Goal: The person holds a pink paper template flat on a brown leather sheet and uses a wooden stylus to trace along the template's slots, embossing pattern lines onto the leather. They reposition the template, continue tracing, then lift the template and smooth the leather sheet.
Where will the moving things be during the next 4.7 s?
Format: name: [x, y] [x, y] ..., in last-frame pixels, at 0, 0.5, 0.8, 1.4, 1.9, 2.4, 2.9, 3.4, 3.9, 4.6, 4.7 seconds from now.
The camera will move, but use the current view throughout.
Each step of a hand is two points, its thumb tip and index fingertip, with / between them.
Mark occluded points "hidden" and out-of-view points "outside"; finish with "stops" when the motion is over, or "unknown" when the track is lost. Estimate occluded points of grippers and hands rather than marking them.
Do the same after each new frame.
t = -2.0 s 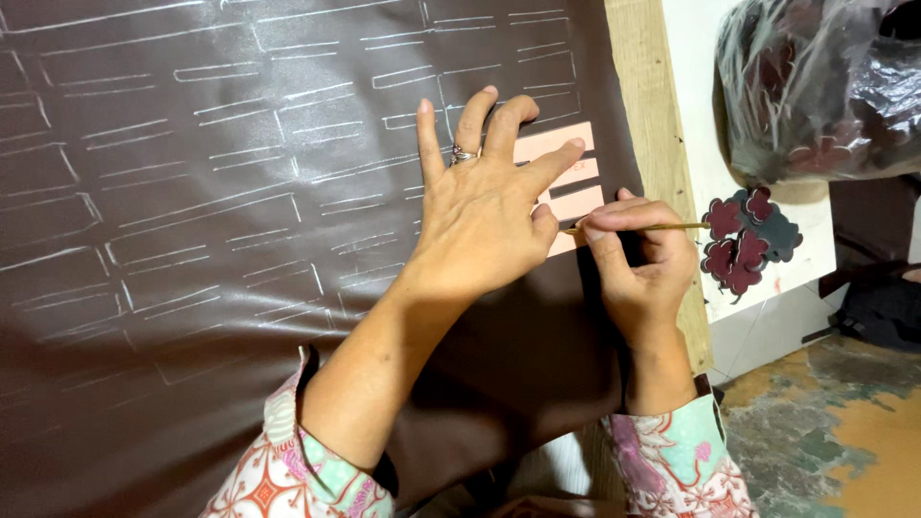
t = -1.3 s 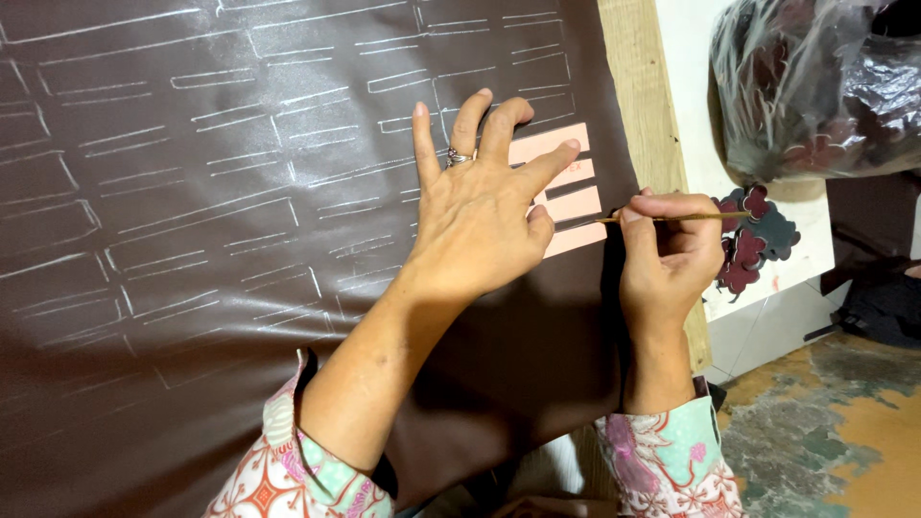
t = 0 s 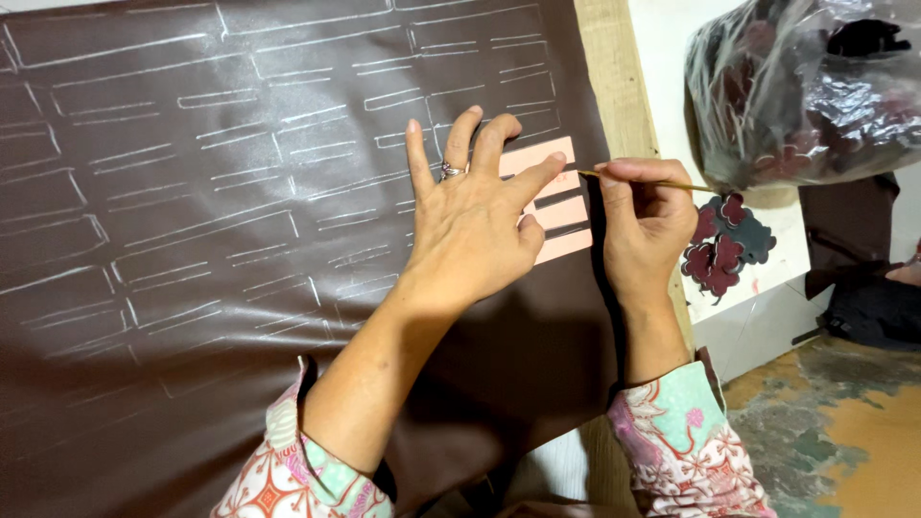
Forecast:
thin wooden stylus: [648, 180] [653, 184] [659, 184] [655, 202] [657, 209] [649, 219] [654, 217] [656, 214] [612, 270] [589, 243] [591, 241]
left hand: [524, 222]/[558, 167] [524, 222]/[558, 167] [523, 221]/[559, 166] [532, 220]/[557, 169] [533, 223]/[555, 168] [537, 237]/[555, 168] [536, 237]/[555, 168] [534, 243]/[556, 168] [532, 239]/[555, 168] [512, 217]/[538, 184] [512, 217]/[540, 183]
right hand: [608, 171]/[620, 169] [610, 176]/[624, 172] [622, 176]/[637, 172] [615, 194]/[630, 190] [619, 203]/[632, 197] [610, 215]/[621, 213] [616, 211]/[625, 210] [619, 208]/[630, 204] [582, 264]/[600, 255] [552, 239]/[570, 230] [553, 236]/[571, 229]

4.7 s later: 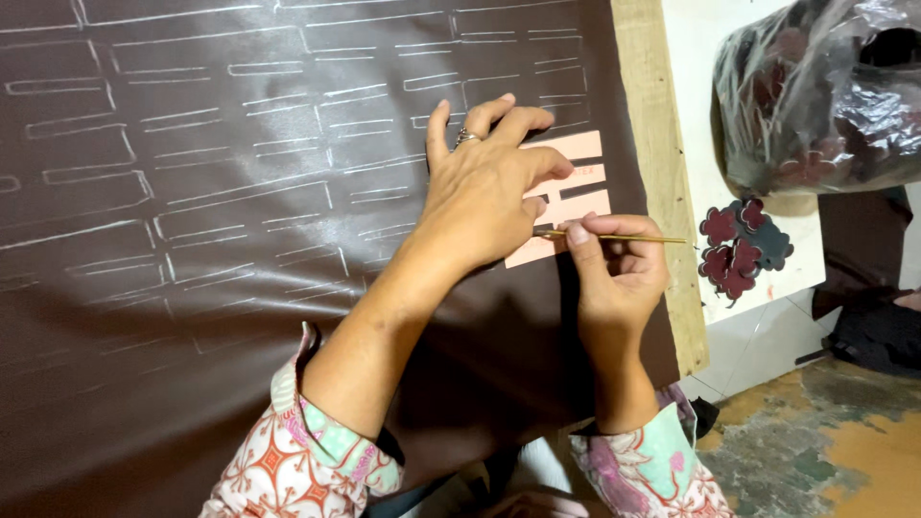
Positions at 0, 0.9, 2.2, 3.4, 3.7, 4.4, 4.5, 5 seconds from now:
thin wooden stylus: [612, 236] [583, 249] [615, 247] [589, 243] [586, 242] [584, 244] [586, 243] [617, 245]
left hand: [535, 208]/[565, 176] [523, 218]/[564, 184] [508, 215]/[558, 217] [523, 245]/[561, 215] [520, 254]/[556, 219] [521, 258]/[554, 219] [517, 253]/[552, 219] [490, 239]/[551, 220]
right hand: [574, 228]/[592, 222] [537, 244]/[545, 242] [578, 234]/[588, 236] [544, 243]/[557, 236] [543, 243]/[555, 236] [544, 239]/[557, 235] [551, 237]/[565, 233] [577, 232]/[589, 234]

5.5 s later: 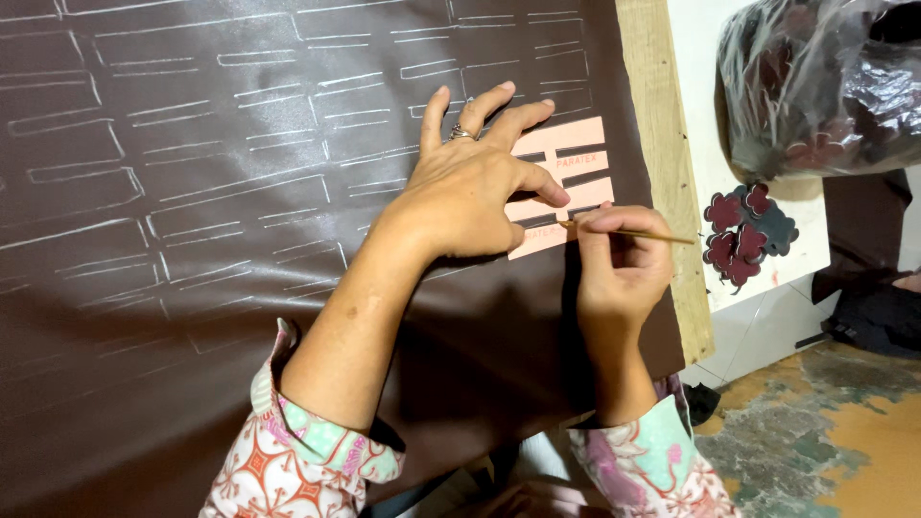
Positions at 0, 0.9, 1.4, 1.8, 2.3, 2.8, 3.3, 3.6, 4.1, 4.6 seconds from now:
thin wooden stylus: [626, 233] [581, 275] [601, 261] [643, 252] [675, 250] [684, 249] [684, 243] [673, 242] [673, 246] [717, 257]
left hand: [505, 241]/[556, 210] [510, 258]/[554, 211] [507, 257]/[555, 210] [507, 258]/[554, 211] [506, 258]/[555, 211] [503, 257]/[553, 212] [563, 223]/[559, 210] [568, 221]/[605, 226] [576, 224]/[602, 223] [572, 203]/[595, 187]
right hand: [586, 221]/[602, 223] [541, 265]/[545, 271] [564, 251]/[567, 252] [604, 241]/[610, 243] [633, 235]/[647, 235] [644, 232]/[656, 234] [650, 223]/[664, 228] [641, 227]/[654, 226] [638, 226]/[648, 231] [674, 232]/[700, 240]

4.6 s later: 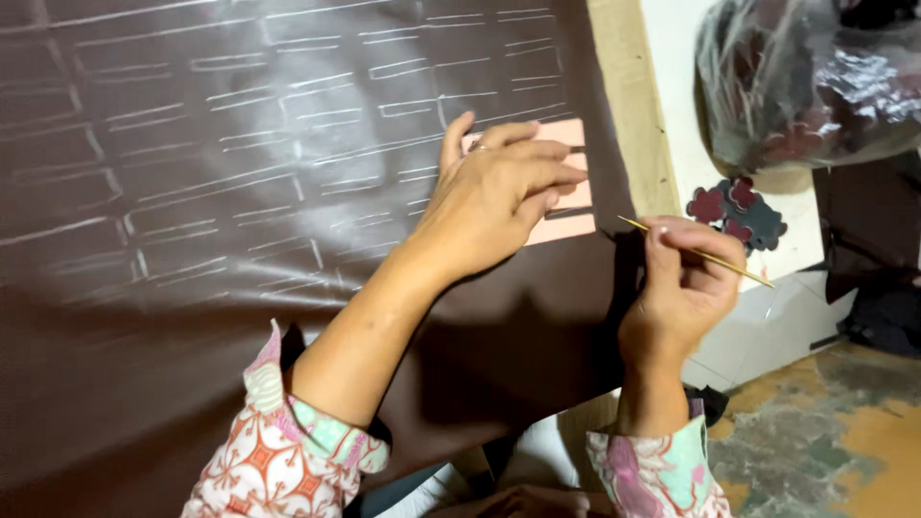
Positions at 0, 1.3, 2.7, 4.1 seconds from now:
thin wooden stylus: [696, 252] [577, 238] [570, 239] [560, 250]
left hand: [552, 201]/[574, 184] [488, 207]/[531, 164] [494, 206]/[545, 157] [500, 196]/[548, 159]
right hand: [654, 228]/[680, 235] [541, 238]/[551, 236] [537, 238]/[547, 236] [520, 236]/[521, 243]

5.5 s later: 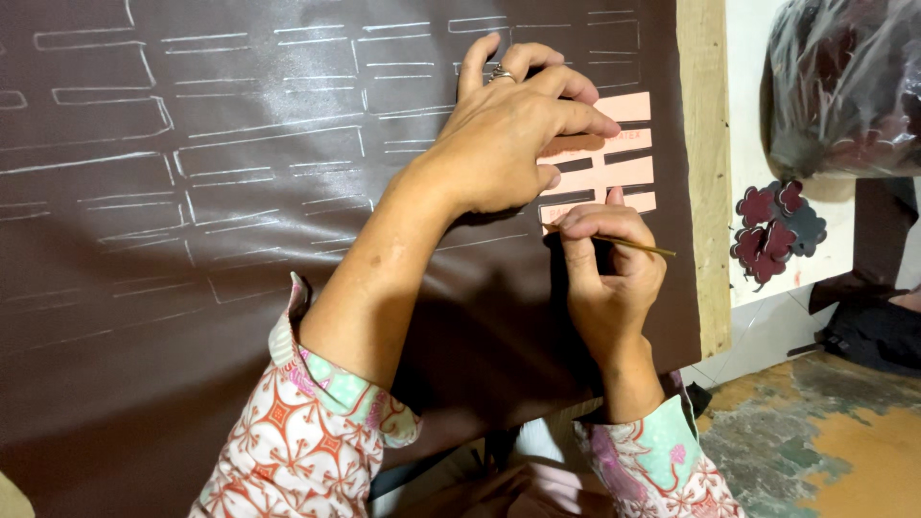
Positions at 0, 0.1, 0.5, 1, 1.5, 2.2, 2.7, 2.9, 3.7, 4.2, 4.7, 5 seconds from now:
pink slotted paper template: [596, 163] [597, 164] [597, 164] [596, 163] [596, 161] [618, 181] [638, 259] [642, 267] [643, 269] [649, 286] [698, 407] [649, 393]
thin wooden stylus: [612, 239] [613, 240] [615, 243] [684, 236] hidden hidden hidden hidden hidden hidden hidden hidden
brown leather sheet: [357, 194] [357, 194] [357, 194] [357, 194] [357, 194] [366, 205] [371, 228] [377, 243] [379, 248] [380, 237] [383, 221] [388, 219]
left hand: [549, 172]/[608, 138] [547, 171]/[607, 140] [546, 172]/[608, 140] [536, 53]/[564, 15] [342, 147]/[356, 100] [175, 431]/[21, 431] [201, 454]/[170, 434] [193, 469]/[173, 444] [195, 486]/[159, 455] [198, 483]/[166, 449] [197, 468]/[155, 435] [201, 479]/[159, 445]
right hand: [569, 223]/[574, 233] [568, 224]/[575, 235] [572, 230]/[578, 240] [723, 245]/[677, 212] [528, 193]/[556, 162] [564, 207]/[605, 179] [586, 303]/[612, 257] [597, 286]/[620, 253] [604, 284]/[683, 201] [677, 244]/[693, 212] [666, 333]/[643, 311] [612, 325]/[629, 299]

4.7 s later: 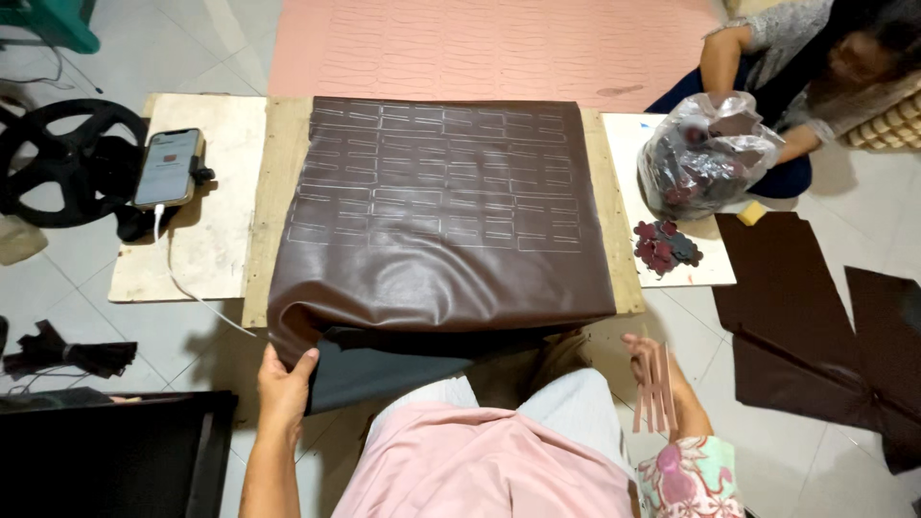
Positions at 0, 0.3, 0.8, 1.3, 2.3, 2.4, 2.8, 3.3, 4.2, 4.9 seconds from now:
pink slotted paper template: [652, 386] [614, 374] [582, 379] [563, 391] [601, 437] [639, 446] [710, 312] [826, 160] [670, 361] [646, 286]
thin wooden stylus: hidden hidden hidden hidden hidden hidden [711, 232] [701, 264] [688, 310] hidden
brown leather sheet: [442, 233] [444, 231] [446, 235] [453, 248] [448, 256] [446, 259] [450, 210] [527, 45] [489, 239] [464, 242]
left hand: [316, 344]/[302, 321] [318, 345]/[304, 324] [334, 370]/[323, 352] [354, 384]/[357, 339] [296, 374]/[316, 358] [293, 371]/[310, 348] [301, 231]/[313, 217] [261, 18]/[257, 11] [360, 321]/[355, 308] [320, 337]/[312, 293]
right hand: [625, 336]/[612, 329] [584, 326]/[603, 322] [568, 326]/[574, 327] [542, 330]/[552, 367] [579, 371]/[573, 392] [619, 373]/[609, 394] [714, 239]/[695, 254] [790, 62]/[779, 77] [653, 289]/[661, 308] [682, 241]/[652, 251]

